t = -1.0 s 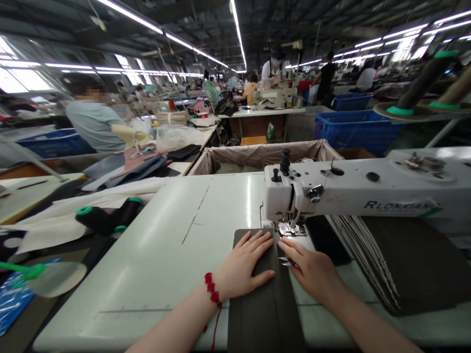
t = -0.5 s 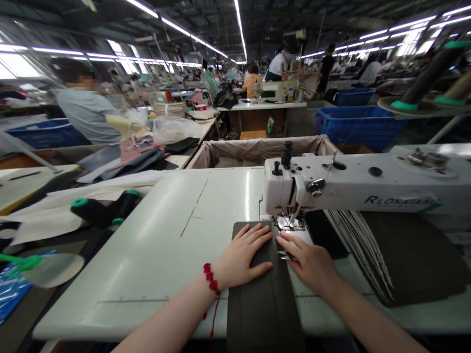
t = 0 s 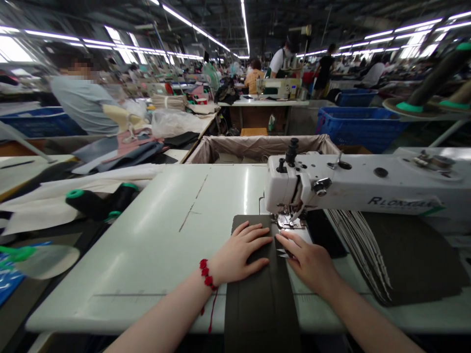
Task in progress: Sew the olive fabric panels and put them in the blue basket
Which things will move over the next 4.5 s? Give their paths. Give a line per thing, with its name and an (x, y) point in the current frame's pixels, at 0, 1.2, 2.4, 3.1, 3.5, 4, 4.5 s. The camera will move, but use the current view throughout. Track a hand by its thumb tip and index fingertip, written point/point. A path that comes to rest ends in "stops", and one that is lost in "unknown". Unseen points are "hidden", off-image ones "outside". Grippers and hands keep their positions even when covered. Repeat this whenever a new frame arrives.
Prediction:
olive fabric panel with pocket: (259, 275) (257, 243) (252, 199) (251, 195) (251, 195) (251, 197) (220, 276)
left hand: (267, 262)/(275, 239) (266, 253)/(274, 237) (264, 246)/(270, 228) (265, 246)/(268, 221) (264, 245)/(267, 220) (264, 246)/(265, 220) (243, 250)/(240, 228)

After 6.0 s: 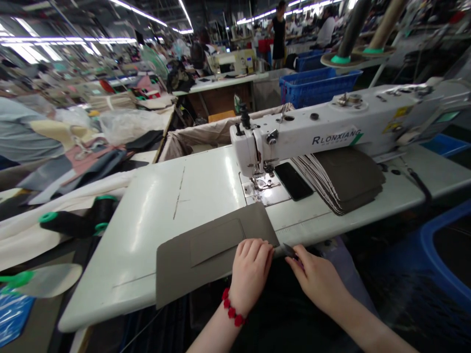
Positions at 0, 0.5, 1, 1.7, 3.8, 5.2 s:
olive fabric panel with pocket: (215, 250) (214, 250) (214, 250) (213, 250) (136, 228) (136, 228)
olive fabric panel with pocket: hidden hidden hidden hidden outside (289, 267)
small thread snips: (290, 252) (281, 251) (286, 253) (285, 253) hidden (375, 285)
right hand: (291, 259)/(292, 261) (285, 256)/(287, 263) (288, 259)/(290, 264) (287, 262)/(288, 265) outside (349, 285)/(370, 294)

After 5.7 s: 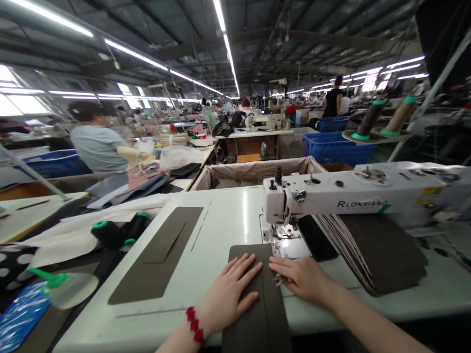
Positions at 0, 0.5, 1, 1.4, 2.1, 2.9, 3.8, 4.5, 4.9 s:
olive fabric panel with pocket: (254, 302) (263, 282) (265, 274) (264, 277) (263, 282) (261, 266) (259, 239) (253, 217) (252, 212)
small thread snips: (281, 279) (285, 267) stops
left hand: (256, 295)/(263, 266) (269, 278)/(272, 249) (269, 272)/(272, 244) unknown
right hand: (288, 279)/(269, 266) (294, 269)/(275, 253) (294, 264)/(275, 249) stops

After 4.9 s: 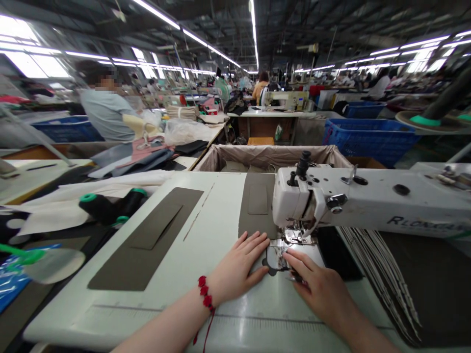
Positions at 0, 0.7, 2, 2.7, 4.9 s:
olive fabric panel with pocket: (258, 207) (258, 206) (214, 292) hidden hidden
small thread snips: (294, 277) (295, 277) outside outside hidden
left hand: (268, 270)/(274, 242) (268, 270)/(274, 243) (212, 321)/(222, 303) unknown
right hand: (300, 277)/(284, 256) (303, 278)/(285, 257) outside outside outside

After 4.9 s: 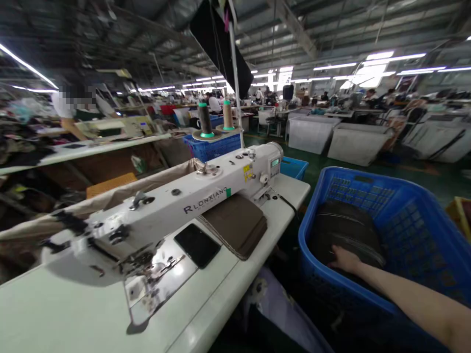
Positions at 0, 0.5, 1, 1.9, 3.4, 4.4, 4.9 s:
olive fabric panel with pocket: (346, 240) (352, 235) outside outside outside outside (103, 326)
small thread snips: hidden hidden outside (159, 313) stops
right hand: (328, 258)/(337, 258) (346, 216)/(350, 222) outside (171, 304)/(141, 304) stops

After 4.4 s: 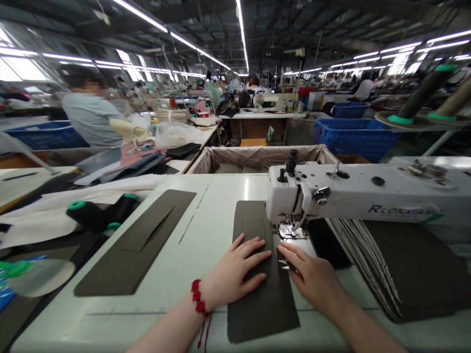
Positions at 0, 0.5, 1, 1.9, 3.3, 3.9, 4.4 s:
olive fabric panel with pocket: (259, 265) (257, 237) (254, 220) (253, 207) (233, 286) (238, 318) (236, 328)
small thread snips: (286, 265) (286, 266) (286, 266) (289, 268) (293, 270) outside outside
left hand: (263, 276)/(273, 253) (263, 275)/(272, 253) (262, 274)/(272, 252) (263, 267)/(270, 245) (252, 270)/(244, 239) (256, 335)/(271, 296) outside/(305, 332)
right hand: (296, 267)/(279, 248) (296, 268)/(279, 248) (297, 268)/(279, 248) (297, 269)/(280, 249) (299, 273)/(283, 256) outside outside

